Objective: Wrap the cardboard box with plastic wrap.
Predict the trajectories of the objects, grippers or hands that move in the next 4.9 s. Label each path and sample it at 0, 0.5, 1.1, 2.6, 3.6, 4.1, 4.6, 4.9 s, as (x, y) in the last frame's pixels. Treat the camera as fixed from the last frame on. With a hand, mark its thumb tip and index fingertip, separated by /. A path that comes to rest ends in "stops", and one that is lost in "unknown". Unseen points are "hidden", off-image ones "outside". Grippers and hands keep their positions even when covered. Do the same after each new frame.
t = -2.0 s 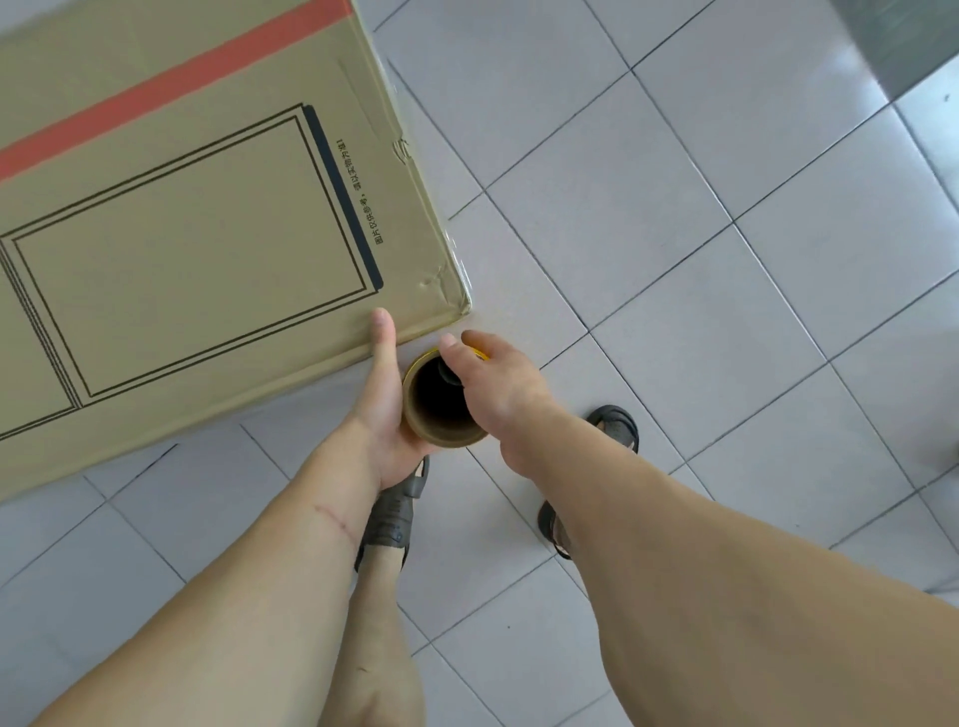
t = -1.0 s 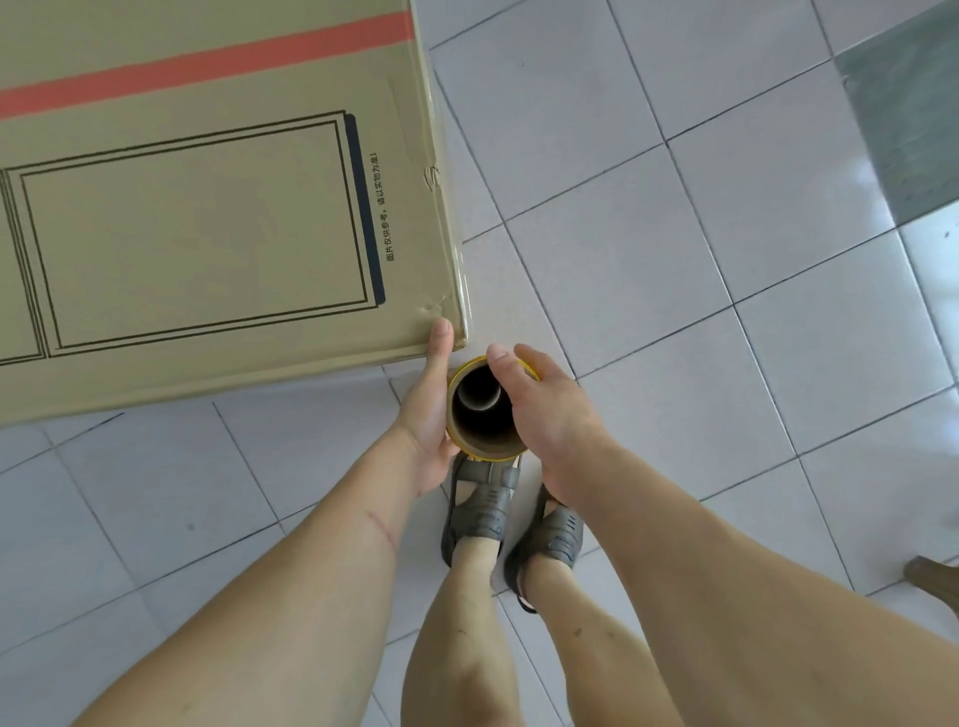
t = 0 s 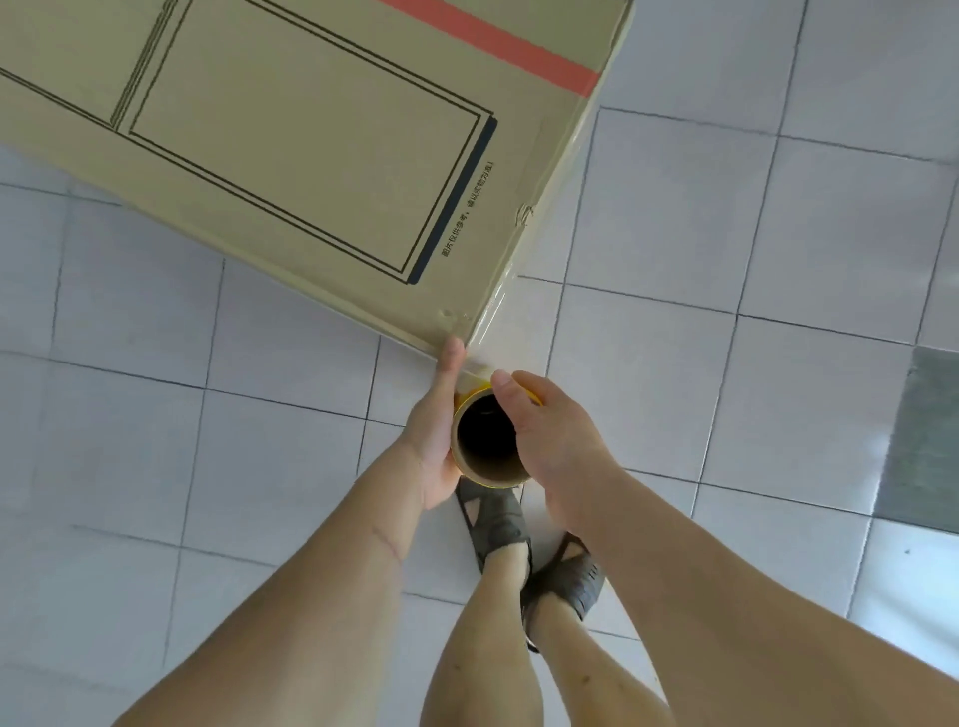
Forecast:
yellow plastic wrap roll: (491, 430) (526, 399) (549, 356) (552, 320) (616, 242) (627, 218) (644, 164) (646, 143)
left hand: (458, 338)/(507, 388) (456, 335)/(515, 359) (442, 315)/(502, 328) (448, 337)/(498, 312) (544, 143)/(570, 220) (532, 167)/(595, 194) (539, 129)/(615, 156) (536, 109)/(613, 131)
right hand: (502, 364)/(508, 367) (502, 334)/(509, 339) (513, 304)/(515, 303) (530, 273)/(528, 276) (580, 190)/(581, 226) (601, 151)/(598, 169) (619, 86)/(609, 115) (630, 50)/(621, 103)

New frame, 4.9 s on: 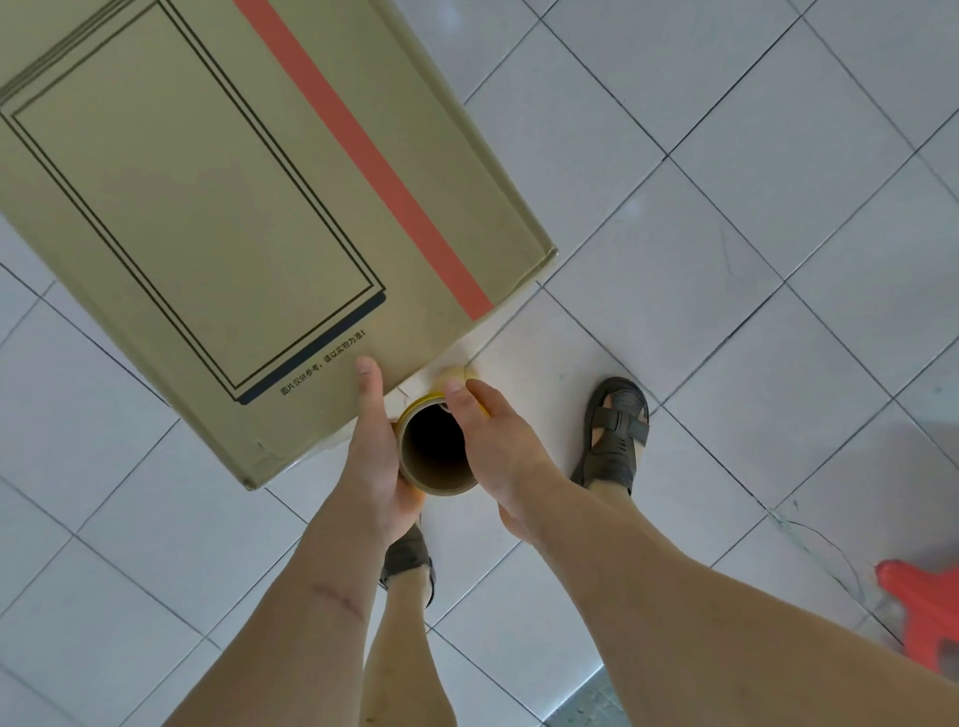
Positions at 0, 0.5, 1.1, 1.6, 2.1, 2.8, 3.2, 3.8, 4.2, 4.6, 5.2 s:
yellow plastic wrap roll: (439, 436) (476, 411) (511, 391) (547, 358) (596, 313) (656, 258) (652, 218) (666, 176) (656, 123) (651, 97) (657, 98)
left hand: (362, 355)/(450, 385) (385, 336)/(480, 364) (424, 304)/(499, 339) (494, 259)/(526, 309) (532, 216)/(572, 278) (533, 213)/(616, 235) (538, 201)/(606, 217) (541, 173)/(599, 194) (551, 163)/(603, 157) (551, 156)/(561, 222) (553, 182)/(562, 230)
right hand: (451, 372)/(462, 374) (473, 341)/(488, 341) (509, 323)/(533, 325) (535, 287)/(551, 294) (574, 239)/(571, 272) (626, 211)/(614, 203) (629, 146)/(616, 155) (627, 128)/(615, 130) (593, 81)/(588, 102) (589, 60)/(590, 87) (606, 59)/(592, 92)

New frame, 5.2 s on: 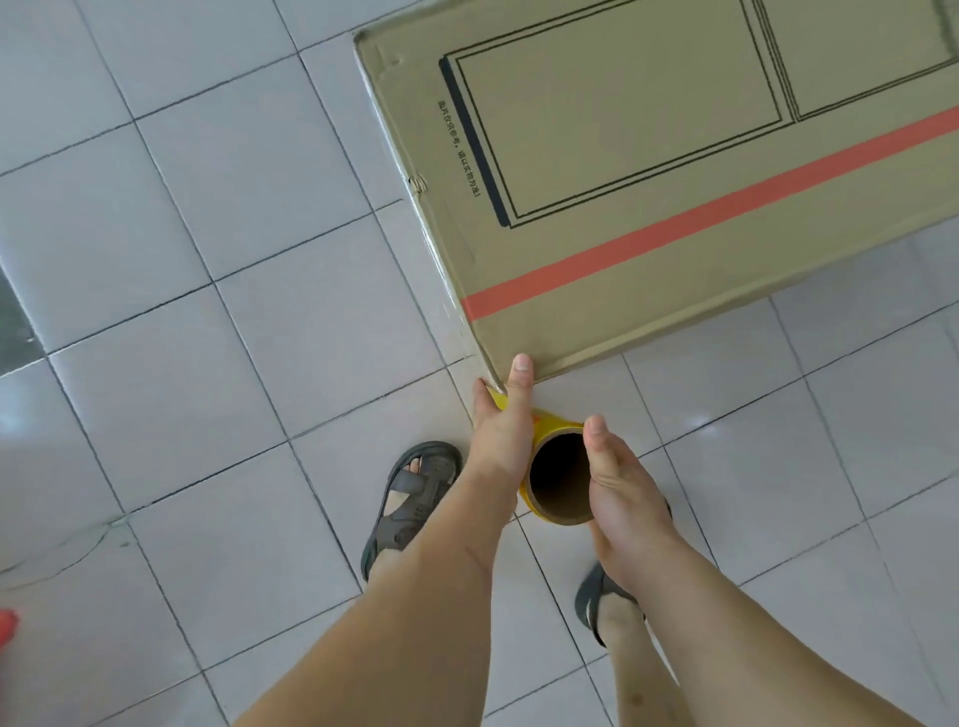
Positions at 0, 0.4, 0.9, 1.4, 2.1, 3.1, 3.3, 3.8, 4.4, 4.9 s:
yellow plastic wrap roll: (556, 460) (558, 456) (552, 456) (584, 459) (623, 431) (682, 392) (697, 398) (745, 371) (787, 348) (849, 330)
left hand: (520, 346)/(484, 369) (454, 349)/(482, 365) (455, 331)/(498, 354) (561, 349)/(561, 392) (604, 344)/(602, 404) (646, 299)/(666, 367) (658, 304)/(676, 379) (723, 282)/(711, 347) (751, 261)/(765, 334) (823, 231)/(816, 323)
right hand: (596, 407)/(582, 414) (594, 413)/(578, 416) (591, 411)/(573, 411) (595, 394)/(580, 402) (641, 361)/(621, 378) (727, 324)/(688, 347) (724, 328)/(702, 338) (787, 292)/(746, 317) (841, 279)/(782, 302) (896, 257)/(838, 284)

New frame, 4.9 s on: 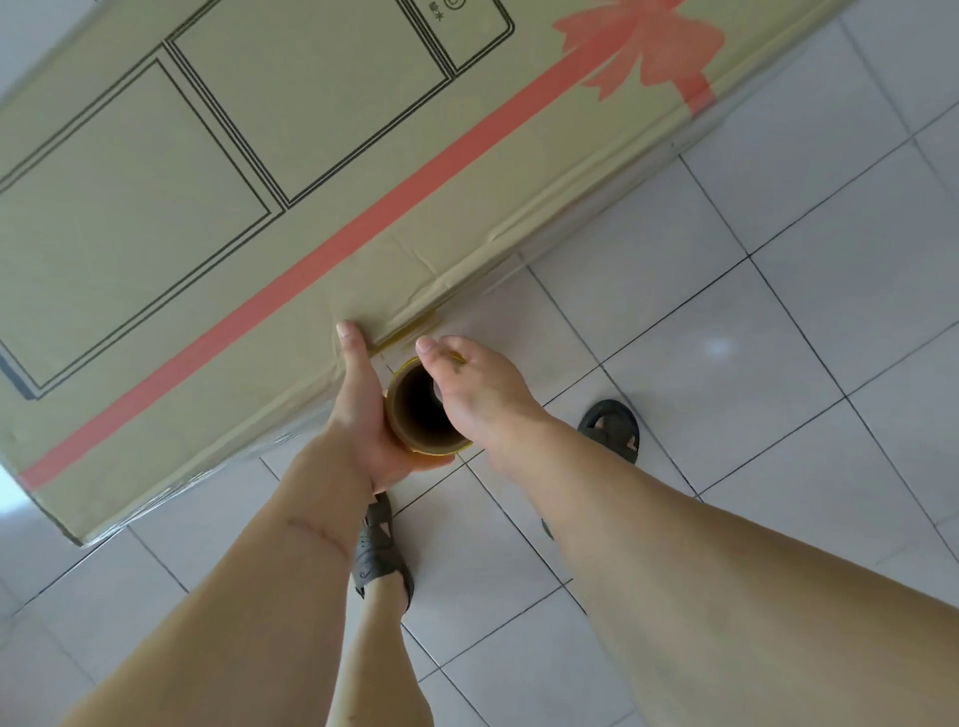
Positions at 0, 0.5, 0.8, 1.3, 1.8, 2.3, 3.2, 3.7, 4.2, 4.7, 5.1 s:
yellow plastic wrap roll: (427, 402) (452, 377) (462, 370) (486, 345) (519, 319) (567, 291) (642, 254) (677, 226) (738, 168) (788, 148) (810, 145)
left hand: (350, 315)/(442, 380) (374, 319)/(465, 355) (392, 277)/(470, 341) (414, 261)/(498, 316) (449, 244)/(531, 292) (501, 223)/(570, 275) (609, 144)/(621, 240) (623, 111)/(641, 213) (662, 67)/(715, 161) (706, 64)/(766, 137) (740, 44)/(785, 140)
right hand: (418, 332)/(432, 343) (446, 316)/(470, 309) (449, 302)/(479, 306) (478, 271)/(488, 283) (515, 249)/(517, 264) (560, 200)/(562, 230) (649, 161)/(651, 192) (706, 124)/(683, 174) (785, 69)/(743, 107) (811, 31)/(769, 82) (828, 39)/(792, 83)

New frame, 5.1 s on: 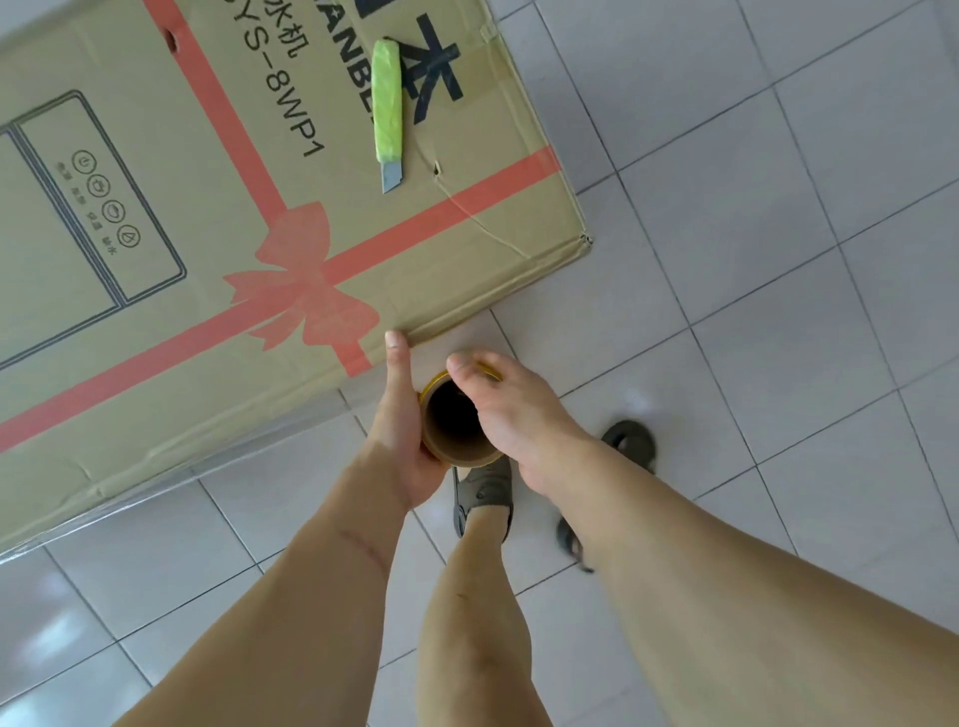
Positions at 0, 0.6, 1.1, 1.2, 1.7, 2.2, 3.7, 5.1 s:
yellow plastic wrap roll: (460, 415) (510, 366) (559, 341) (572, 348) (626, 316) (649, 277) (646, 161) (656, 160)
left hand: (397, 326)/(475, 384) (456, 279)/(506, 338) (495, 248)/(550, 311) (497, 257)/(570, 319) (540, 241)/(615, 281) (568, 204)/(613, 255) (561, 243)/(593, 152) (506, 293)/(505, 246)
right hand: (451, 349)/(468, 348) (512, 304)/(513, 305) (560, 266)/(551, 282) (558, 279)/(556, 285) (590, 257)/(594, 252) (601, 239)/(618, 231) (605, 175)/(575, 167) (635, 195)/(601, 187)

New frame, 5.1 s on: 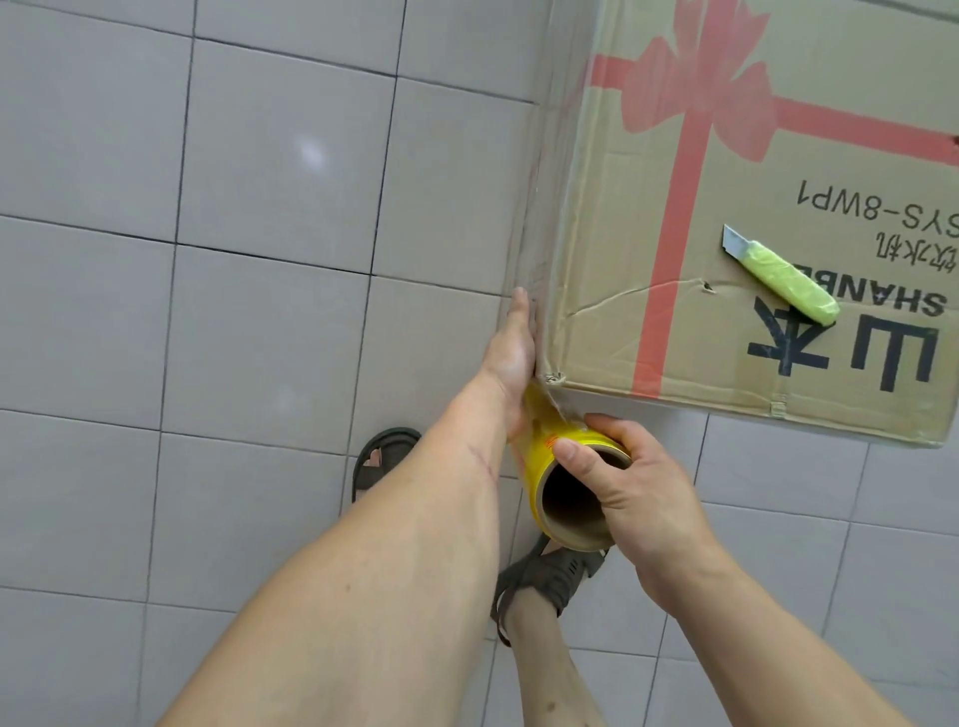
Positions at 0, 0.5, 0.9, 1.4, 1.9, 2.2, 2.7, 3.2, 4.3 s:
yellow plastic wrap roll: (569, 475) (587, 472) (602, 492) (646, 484) (666, 488) (673, 485) (716, 489) (756, 487) (855, 514)
left hand: (528, 291)/(560, 330) (523, 309)/(565, 338) (555, 368)/(610, 431) (708, 370)/(641, 423) (760, 375)/(659, 427) (710, 372)/(675, 449) (754, 379)/(702, 451) (776, 395)/(745, 464) (942, 408)/(801, 458)
right hand: (554, 438)/(577, 418) (601, 459)/(608, 426) (618, 456)/(622, 418) (706, 438)/(659, 429) (716, 430)/(673, 432) (726, 439)/(700, 437) (775, 453)/(739, 440) (832, 454)/(771, 444) (921, 463)/(845, 453)

